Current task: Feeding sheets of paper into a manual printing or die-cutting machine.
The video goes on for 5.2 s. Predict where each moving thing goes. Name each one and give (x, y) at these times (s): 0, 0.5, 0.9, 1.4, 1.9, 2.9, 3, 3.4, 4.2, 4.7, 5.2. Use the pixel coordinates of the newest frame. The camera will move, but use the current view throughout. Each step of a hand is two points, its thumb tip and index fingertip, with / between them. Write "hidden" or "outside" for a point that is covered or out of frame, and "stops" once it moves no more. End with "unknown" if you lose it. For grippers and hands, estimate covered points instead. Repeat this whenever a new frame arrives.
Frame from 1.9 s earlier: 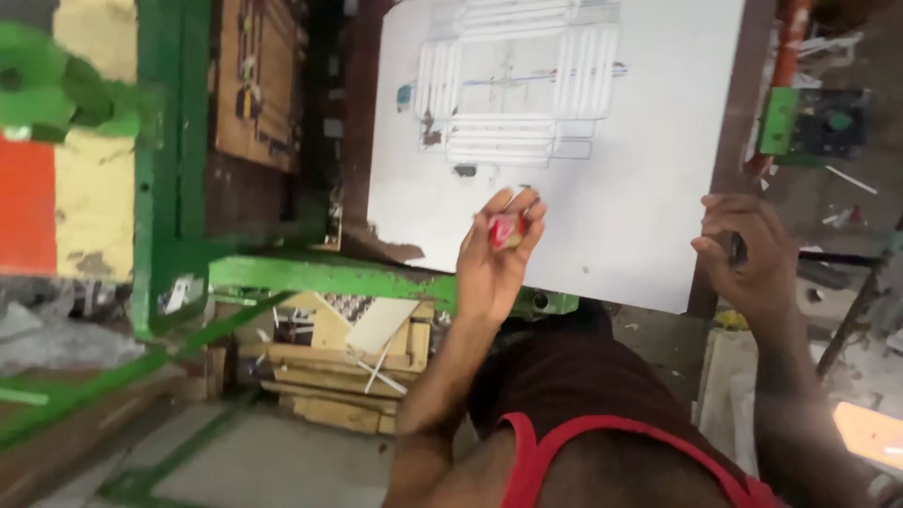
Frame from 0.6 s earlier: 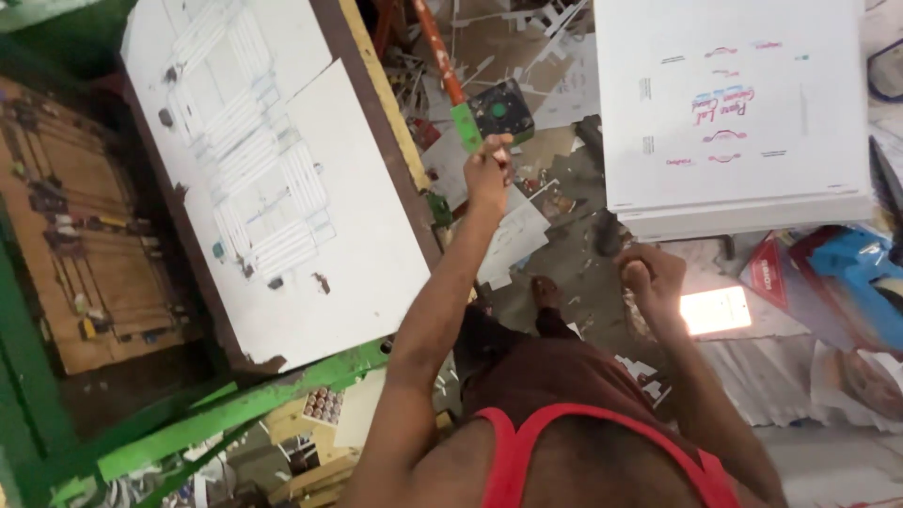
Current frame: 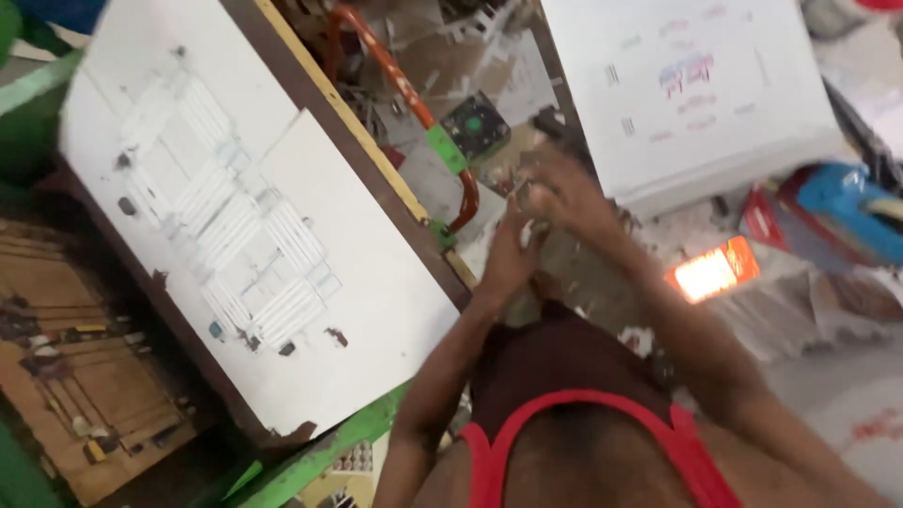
white printed sheet: (683, 59) (690, 76) (658, 48) (261, 202) (185, 279) hidden hidden hidden hidden hidden hidden
white printed sheet: hidden hidden hidden (642, 69) (642, 69) (642, 69) (642, 69) (662, 59) (523, 119) (232, 225) (210, 269)
left hand: (538, 227)/(536, 208) (558, 202)/(569, 196) (608, 139)/(602, 122) (259, 304)/(235, 288) (228, 356)/(220, 357) (369, 352)/(372, 340) (414, 338)/(422, 330) (488, 249)/(497, 241) (439, 241)/(417, 204) (213, 378)/(186, 368) (241, 383)/(235, 383)
right hand: (530, 199)/(537, 160) (602, 170)/(618, 159) (662, 105)/(663, 97) (431, 195)/(422, 173) (441, 174)/(430, 133) (592, 180)/(593, 148) (608, 151)/(601, 138) (589, 160)/(585, 131) (589, 209)/(600, 178) (305, 221)/(279, 177) (229, 269)/(196, 256)

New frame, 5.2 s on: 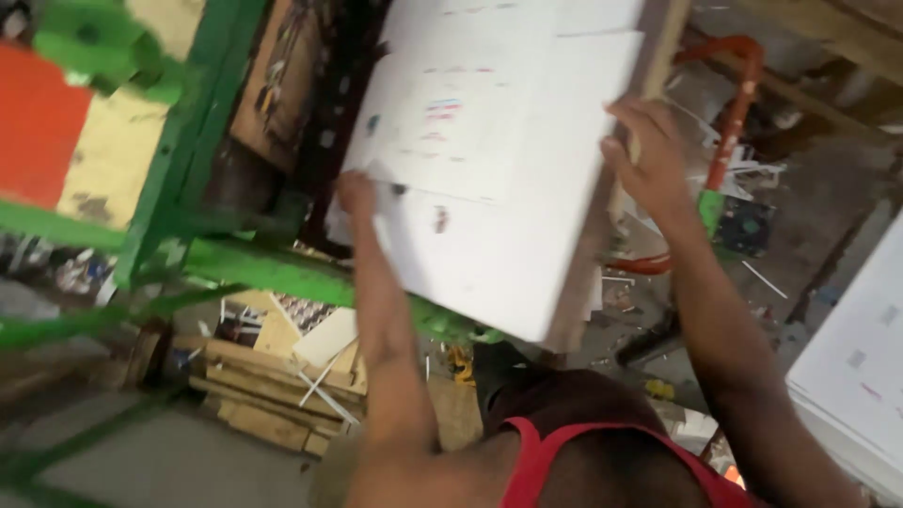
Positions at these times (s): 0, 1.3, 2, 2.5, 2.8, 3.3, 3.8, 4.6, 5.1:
white printed sheet: (861, 339) (828, 291) (553, 58) (419, 71) hidden hidden hidden hidden hidden
white printed sheet: hidden (894, 335) (894, 335) (894, 335) (894, 335) outside outside (480, 72) hidden
left hand: (363, 175)/(359, 170) (679, 308)/(683, 299) (440, 166)/(434, 142) (288, 219)/(284, 217) (388, 340)/(386, 346) (694, 379)/(698, 377) (697, 315)/(702, 290) (376, 176)/(380, 157) (251, 330)/(245, 327)
right hand: (607, 141)/(613, 108) (798, 432)/(820, 431) (612, 145)/(645, 118) (708, 222)/(726, 212) (750, 380)/(786, 383) (753, 382)/(764, 384) (772, 439)/(803, 439) (548, 159)/(561, 148) (763, 341)/(814, 341)

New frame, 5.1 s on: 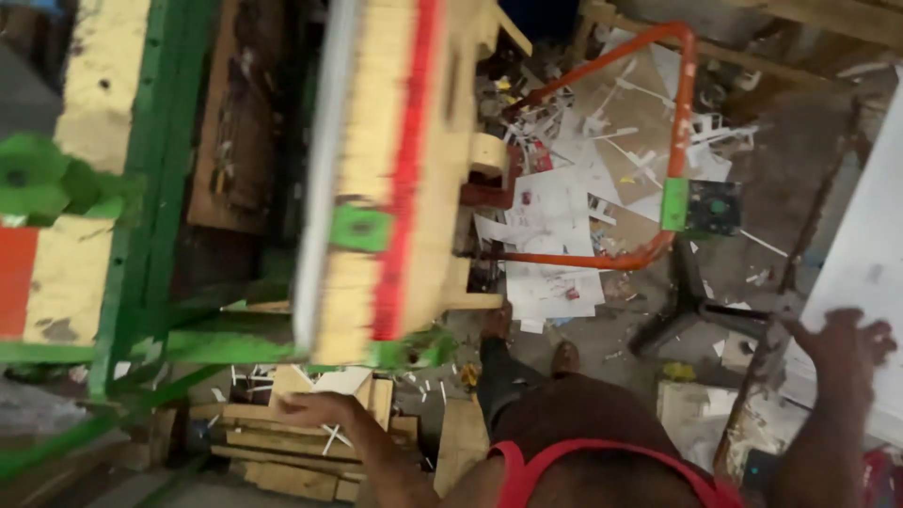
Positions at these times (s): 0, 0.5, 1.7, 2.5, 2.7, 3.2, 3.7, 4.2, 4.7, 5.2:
white printed sheet: (868, 261) outside (490, 103) hidden hidden hidden hidden hidden hidden hidden
white printed sheet: hidden hidden (878, 285) (878, 285) outside outside (821, 255) (452, 115) (342, 155) hidden
white printed sheet: hidden hidden hidden hidden hidden hidden (877, 314) (877, 314) (883, 288) (889, 264)
left hand: (285, 398)/(278, 396) (664, 332)/(668, 332) (399, 233)/(394, 209) (349, 358)/(337, 355) (517, 339)/(520, 336) (815, 348)/(810, 352) (658, 324)/(674, 280) (377, 236)/(376, 212) (258, 366)/(257, 360) (581, 324)/(584, 325)
right hand: (783, 314)/(833, 304) (760, 358)/(807, 339) (567, 193)/(582, 160) (789, 362)/(834, 357) (794, 366)/(819, 365) (802, 355)/(814, 353) (777, 340)/(778, 315) (534, 194)/(537, 165) (768, 294)/(792, 277) (784, 368)/(802, 360)

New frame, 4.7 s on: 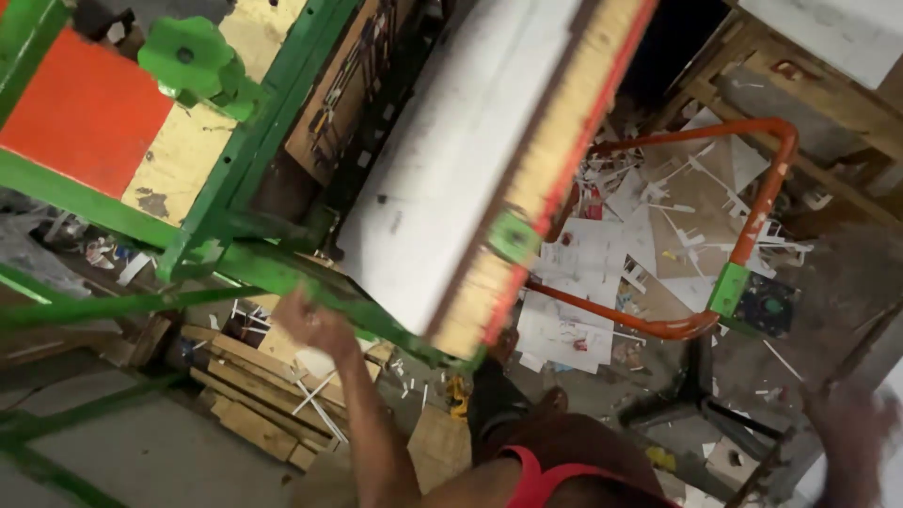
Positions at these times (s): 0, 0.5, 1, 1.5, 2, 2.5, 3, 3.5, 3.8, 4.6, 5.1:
white printed sheet: outside outside outside (792, 287) (539, 112) hidden hidden hidden hidden hidden hidden
white printed sheet: hidden hidden hidden outside outside outside outside outside (894, 406) (494, 92) hidden
left hand: (308, 288)/(309, 282) (604, 356)/(605, 358) (736, 410)/(738, 407) (626, 303)/(657, 274) (424, 198)/(430, 182) (300, 329)/(288, 324) (685, 411)/(689, 415) (694, 363)/(701, 350) (730, 376)/(756, 338) (379, 197)/(379, 177) (478, 336)/(483, 338)
right hand: (800, 384)/(828, 376) (786, 462)/(805, 460) outside (810, 373)/(803, 340) (593, 200)/(608, 185) (791, 439)/(850, 447) (791, 469)/(801, 475) outside (839, 458)/(809, 428) (681, 218)/(691, 187) (809, 476)/(833, 477)

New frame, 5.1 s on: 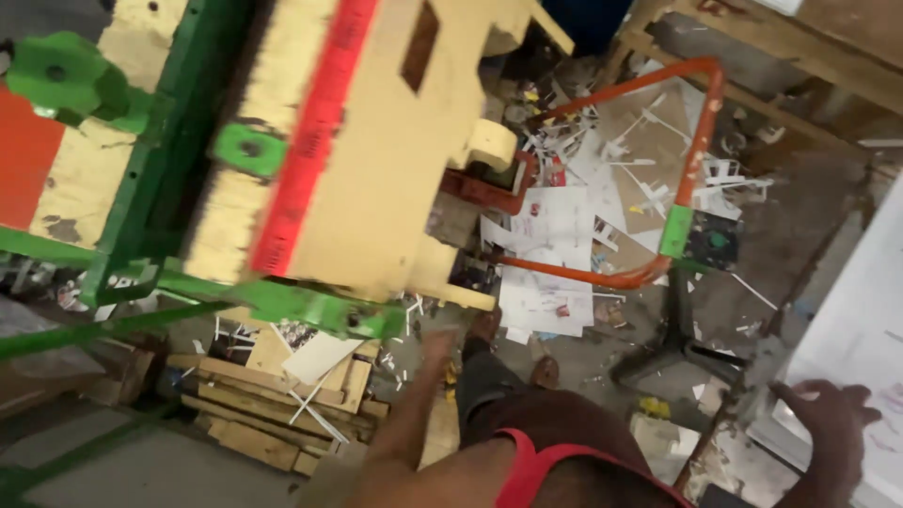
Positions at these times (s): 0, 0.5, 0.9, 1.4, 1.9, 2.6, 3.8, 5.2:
white printed sheet: (861, 325) (892, 323) (782, 277) (538, 92) (405, 95) hidden hidden hidden
white printed sheet: hidden hidden (836, 362) (836, 362) (836, 362) outside (517, 152) hidden
white printed sheet: hidden hidden hidden hidden hidden hidden (796, 351) outside
left hand: (451, 329)/(457, 329) (781, 391)/(764, 397) (653, 299)/(663, 272) (420, 193)/(412, 165) (308, 220)/(304, 205) (597, 319)/(601, 318) (413, 216)/(403, 187) (782, 405)/(785, 408)
right hand: (775, 402)/(798, 399) (786, 381)/(790, 382) (733, 414)/(763, 419) (593, 183)/(624, 150) (589, 193)/(589, 171) (787, 383)/(808, 381) (590, 208)/(620, 175) (781, 384)/(799, 385)

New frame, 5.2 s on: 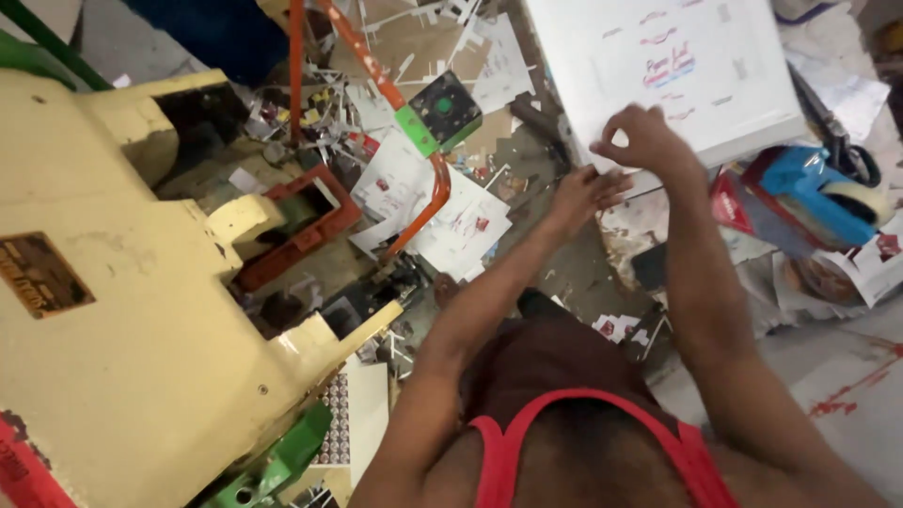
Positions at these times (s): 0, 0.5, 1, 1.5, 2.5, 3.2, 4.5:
white printed sheet: (666, 59) (500, 116) (191, 239) (138, 315) hidden (64, 368) hidden
white printed sheet: hidden (669, 65) (669, 65) (669, 65) (653, 44) (439, 102) hidden
left hand: (611, 173)/(618, 170) (441, 239)/(433, 205) (203, 340)/(163, 343) (184, 410)/(173, 404) (555, 184)/(564, 179) (314, 327)/(300, 301) (460, 244)/(465, 230)
right hand: (598, 158)/(611, 144) (577, 212)/(613, 178) (296, 183)/(288, 139) (179, 301)/(156, 279) (572, 149)/(587, 134) (459, 186)/(441, 162) (478, 184)/(471, 174)

